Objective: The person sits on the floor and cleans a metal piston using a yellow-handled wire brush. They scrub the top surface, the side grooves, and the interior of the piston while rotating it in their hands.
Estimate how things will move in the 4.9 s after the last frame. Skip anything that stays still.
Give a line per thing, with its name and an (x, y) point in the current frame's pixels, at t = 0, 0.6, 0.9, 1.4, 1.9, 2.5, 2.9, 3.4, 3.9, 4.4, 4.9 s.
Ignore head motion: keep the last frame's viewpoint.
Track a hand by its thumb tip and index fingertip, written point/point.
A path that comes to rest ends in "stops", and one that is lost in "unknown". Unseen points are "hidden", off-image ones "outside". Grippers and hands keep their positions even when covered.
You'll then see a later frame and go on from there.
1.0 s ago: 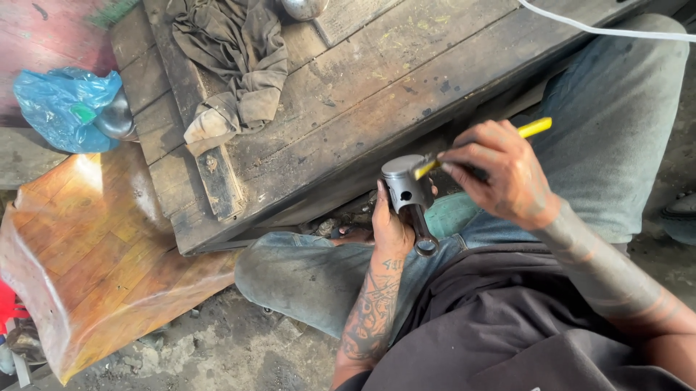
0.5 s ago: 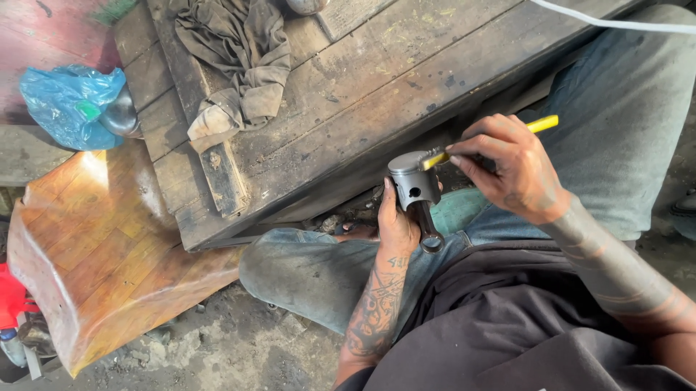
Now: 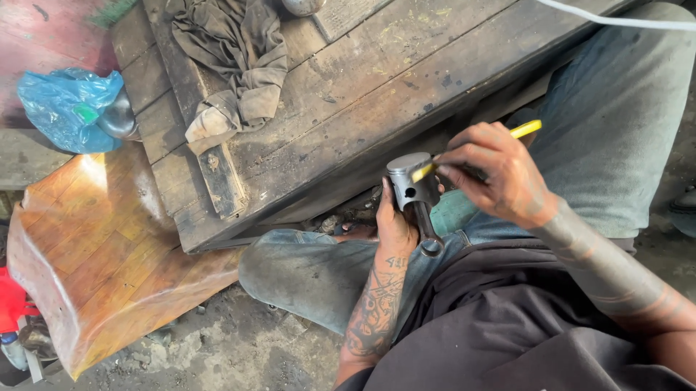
metal piston with connecting rod: (413, 185) (408, 187) (401, 188) (403, 191) (409, 185) (431, 192) (433, 193) (430, 194) (409, 180) (400, 136) (403, 119)
yellow-handled wire brush: (476, 150) (463, 171) (492, 148) (481, 149) (508, 130) (491, 159) (496, 148) (487, 148) (434, 145) (422, 91) (417, 66)
left hand: (384, 177)/(414, 165) (377, 178)/(424, 166) (374, 176)/(418, 165) (381, 178)/(427, 173) (421, 204)/(420, 171) (450, 204)/(422, 166) (443, 211)/(422, 167) (450, 208)/(420, 169) (435, 189)/(400, 156) (417, 152)/(390, 117) (416, 136)/(389, 104)
right hand: (438, 166)/(438, 164) (430, 188)/(426, 186) (458, 166)/(458, 160) (443, 168)/(442, 163) (493, 131)/(495, 130) (455, 179)/(448, 170) (457, 169)/(451, 159) (445, 176)/(436, 165) (415, 165)/(409, 170) (410, 100)/(407, 99) (410, 73)/(406, 70)

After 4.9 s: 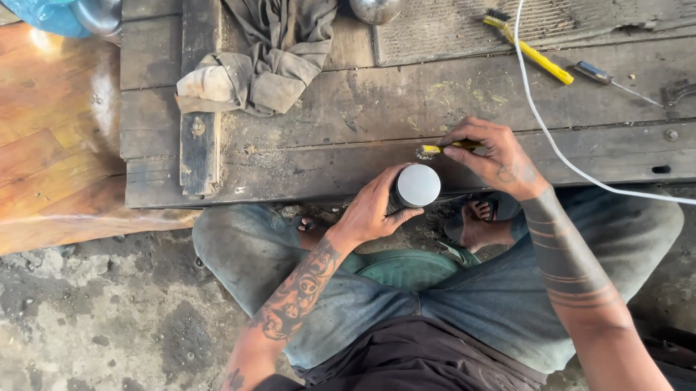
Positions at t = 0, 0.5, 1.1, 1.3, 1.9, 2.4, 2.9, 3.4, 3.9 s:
yellow-handled wire brush: (455, 147) (459, 140) (443, 134) (475, 123) (487, 137) (462, 160) (466, 157) (459, 152) (451, 160)
left hand: (420, 209)/(411, 165) (433, 211)/(414, 168) (428, 214)/(416, 165) (426, 215)/(416, 169) (429, 213)/(422, 167) (435, 215)/(420, 167) (435, 214)/(422, 167) (433, 215)/(421, 166) (429, 215)/(420, 169)
right hand: (445, 149)/(442, 143) (450, 150)/(450, 137) (438, 133)/(426, 127) (464, 125)/(458, 123) (496, 131)/(466, 132) (461, 138)/(471, 135) (466, 137)/(479, 137) (464, 127)/(473, 128) (449, 134)/(471, 147)

